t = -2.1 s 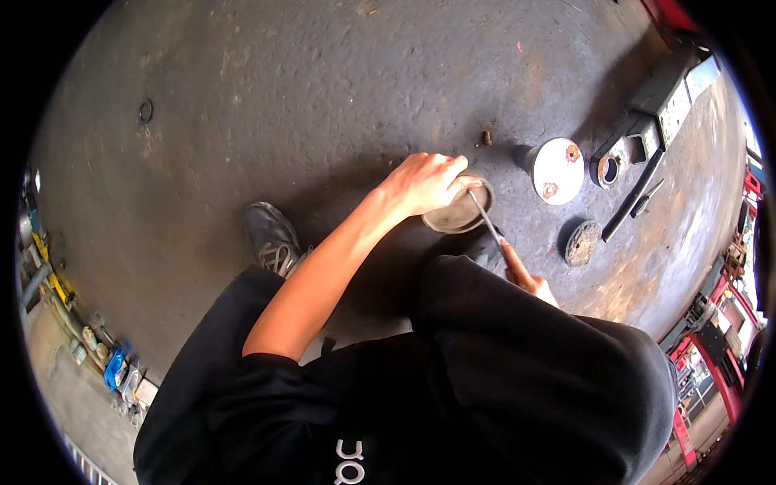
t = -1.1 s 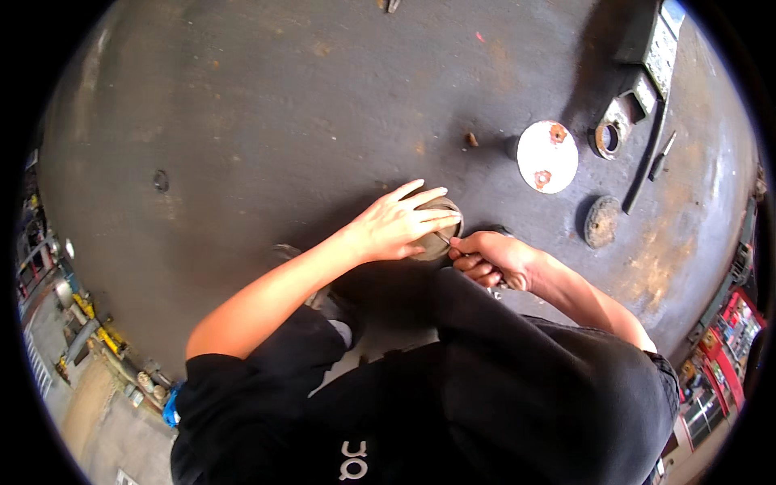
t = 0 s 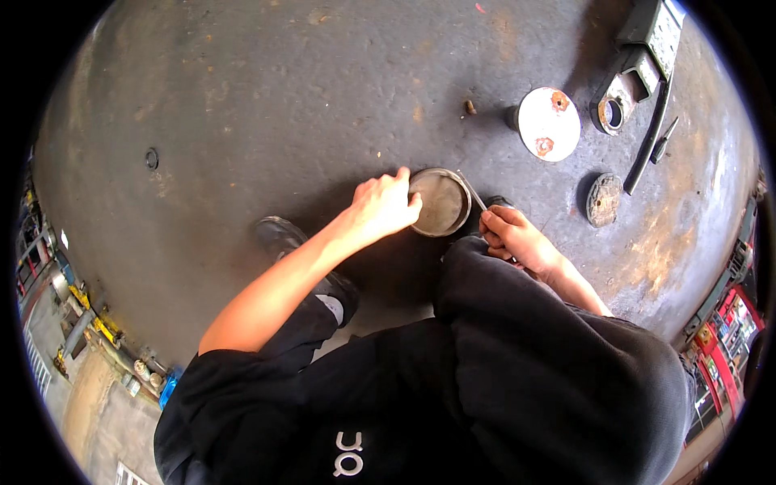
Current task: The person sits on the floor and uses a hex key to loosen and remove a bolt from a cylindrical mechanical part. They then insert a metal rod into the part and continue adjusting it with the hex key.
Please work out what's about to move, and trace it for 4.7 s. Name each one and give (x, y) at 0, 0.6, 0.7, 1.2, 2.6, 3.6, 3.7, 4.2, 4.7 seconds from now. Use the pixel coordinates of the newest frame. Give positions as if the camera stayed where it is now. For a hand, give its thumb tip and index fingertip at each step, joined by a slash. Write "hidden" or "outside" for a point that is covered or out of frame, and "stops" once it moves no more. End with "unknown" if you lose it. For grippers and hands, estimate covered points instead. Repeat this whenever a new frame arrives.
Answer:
round rubber lift pad: (438, 202) (439, 201) (440, 202) (443, 202) (413, 195) (414, 175) (415, 173) (413, 173) (407, 175)
long metal hex key: (485, 212) (482, 210) (490, 210) (491, 205) (442, 176) (453, 160) (454, 160) (453, 162) (446, 167)
left hand: (417, 196)/(397, 183) (414, 202)/(396, 192) (423, 198)/(401, 188) (422, 196)/(416, 191) (338, 155)/(331, 160) (398, 156)/(390, 151) (407, 166)/(395, 161) (412, 155)/(404, 159) (408, 162)/(393, 160)
right hand: (484, 211)/(482, 232) (482, 214)/(480, 233) (488, 213)/(486, 231) (488, 209)/(487, 219) (441, 184)/(441, 166) (443, 168)/(450, 161) (443, 169)/(451, 163) (442, 170)/(449, 166) (437, 174)/(445, 170)

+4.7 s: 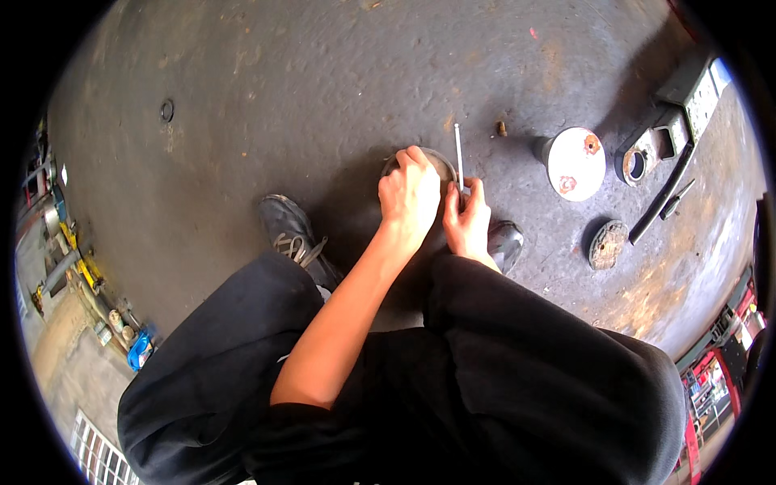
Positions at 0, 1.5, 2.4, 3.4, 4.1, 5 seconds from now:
round rubber lift pad: (421, 181) (386, 169) stops
long metal hex key: (461, 181) (435, 198) (446, 201) (443, 201) (441, 184) (441, 159)
left hand: (424, 168)/(410, 163) (362, 132)/(362, 127) (376, 139)/(374, 132) (403, 168)/(400, 163) (388, 183)/(395, 176) (315, 83)/(306, 71)
right hand: (450, 186)/(458, 183) (423, 198)/(414, 191) (437, 204)/(429, 197) (432, 203)/(425, 199) (432, 186)/(426, 181) (426, 170)/(429, 159)

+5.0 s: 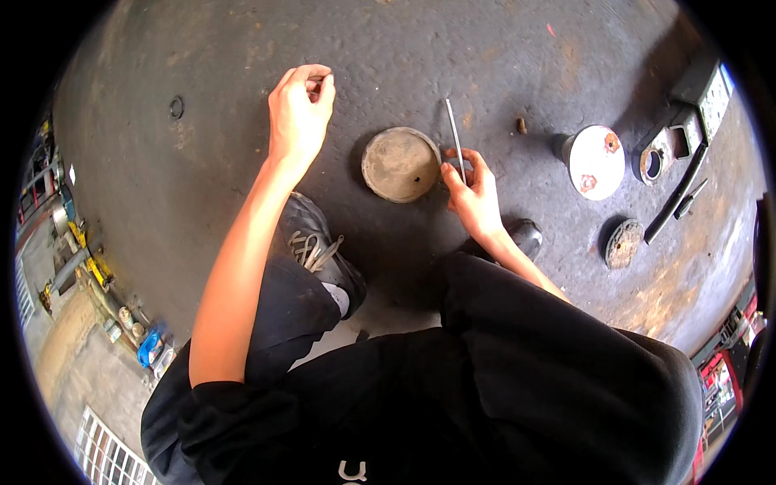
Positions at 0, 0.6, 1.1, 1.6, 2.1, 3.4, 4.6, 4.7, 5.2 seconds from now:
long metal hex key: (460, 156) (466, 167) (462, 169) (467, 169) (478, 172) (482, 170) (485, 170) (486, 170) (478, 173)
left hand: (331, 79)/(321, 66) (414, 181)/(403, 167) (413, 188)/(407, 176) (413, 179)/(400, 175) (415, 181)/(402, 170) (421, 183)/(410, 170) (425, 191)/(416, 183) (431, 193)/(417, 182) (405, 196)/(407, 182)
right hand: (444, 167)/(447, 156) (453, 177)/(452, 168) (450, 182)/(449, 171) (456, 182)/(454, 172) (466, 184)/(463, 174) (470, 184)/(471, 169) (473, 182)/(471, 171) (473, 181)/(470, 170) (471, 179)/(463, 174)

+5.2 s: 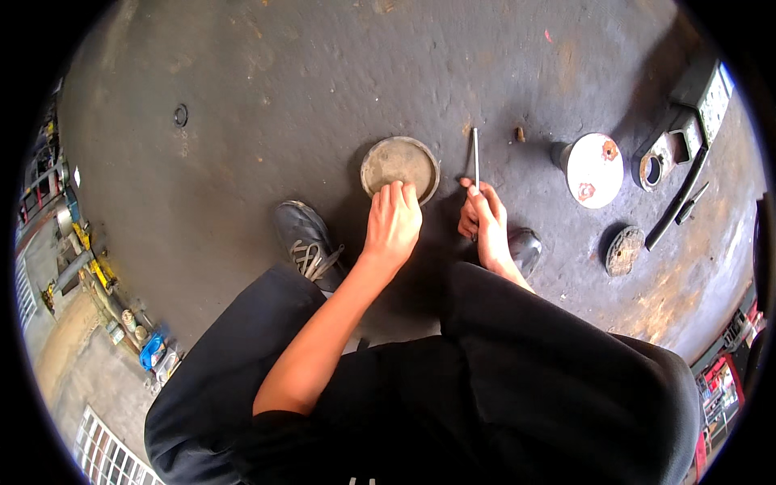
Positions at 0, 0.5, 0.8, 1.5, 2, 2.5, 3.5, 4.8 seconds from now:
round rubber lift pad: (400, 172) (395, 150) (363, 123) (541, 151) (594, 167) (585, 170) (596, 182) (578, 173)
long metal hex key: (477, 182) (431, 132) (408, 99) (601, 153) (636, 179) (626, 178) (636, 191) (616, 186)
left hand: (404, 205)/(406, 191) (385, 182)/(386, 162) (332, 118)/(343, 112) (531, 122)/(527, 100) (593, 142)/(579, 116) (586, 136)/(575, 122) (598, 167)/(588, 133) (585, 120)/(564, 142)
right hand: (469, 188)/(461, 183) (419, 166)/(419, 125) (385, 124)/(399, 103) (580, 162)/(578, 163) (625, 176)/(613, 182) (613, 171)/(607, 184) (626, 186)/(615, 183) (608, 179)/(595, 178)

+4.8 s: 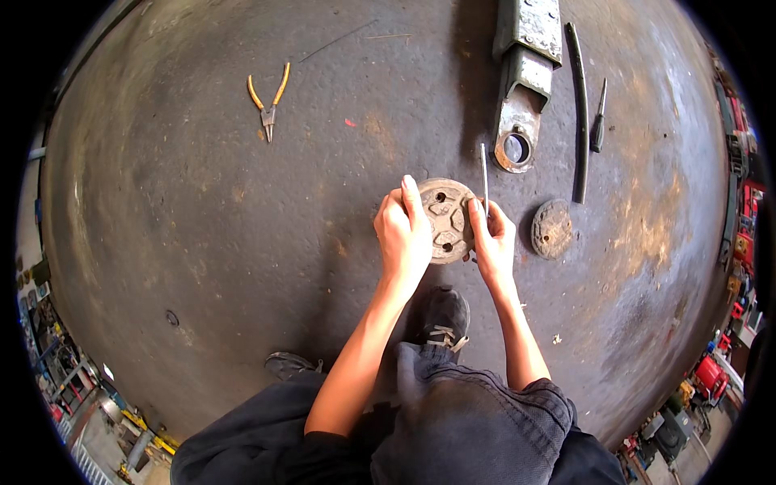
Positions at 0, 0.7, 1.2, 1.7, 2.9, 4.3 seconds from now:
round rubber lift pad: (439, 221) (439, 222) (437, 223) (435, 232) (440, 228) (436, 240)
long metal hex key: (486, 196) (481, 202) (470, 180) (477, 196) (484, 238) (449, 218)
left hand: (406, 180)/(414, 202) (417, 173)/(419, 201) (424, 172)/(412, 190) (426, 173)/(418, 200) (435, 172)/(425, 198) (471, 254)/(411, 199)
right hand: (469, 201)/(465, 204) (467, 214)/(465, 225) (470, 176)/(460, 205) (475, 197)/(464, 218) (476, 240)/(462, 246) (431, 258)/(453, 211)

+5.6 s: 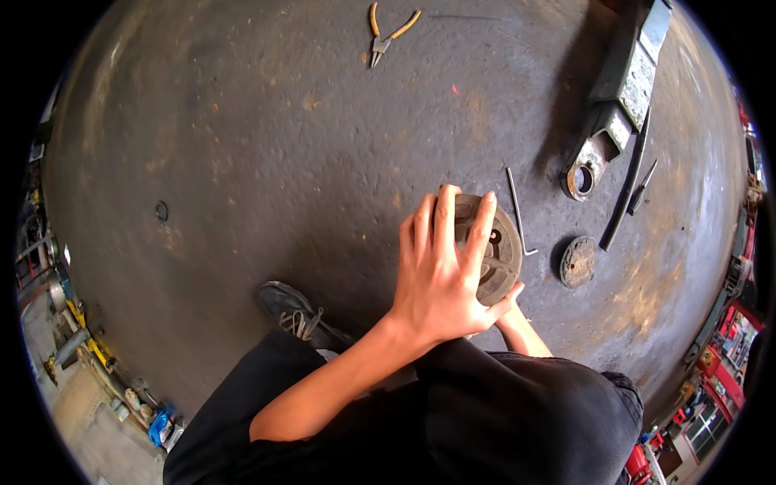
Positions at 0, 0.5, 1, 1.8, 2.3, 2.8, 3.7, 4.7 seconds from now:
round rubber lift pad: (475, 250) (480, 252) (447, 216) (402, 262) (400, 232) (404, 232) (405, 230) (397, 234)
short rusty bolt: (457, 192) (457, 192) (457, 192) (457, 192) (457, 192) (468, 201) (463, 202) (444, 214)
left hand: (507, 285)/(490, 198) (495, 263)/(465, 202) (351, 169)/(351, 176) (409, 228)/(388, 230) (386, 189)/(371, 219) (408, 160)/(387, 187) (405, 199)/(386, 185) (410, 266)/(393, 187)
right hand: (428, 232)/(434, 201) (432, 233)/(437, 202) (431, 216)/(436, 183) (378, 268)/(386, 225) (458, 203)/(463, 181) (464, 200)/(464, 191) (462, 209)/(461, 200) (376, 246)/(371, 209)

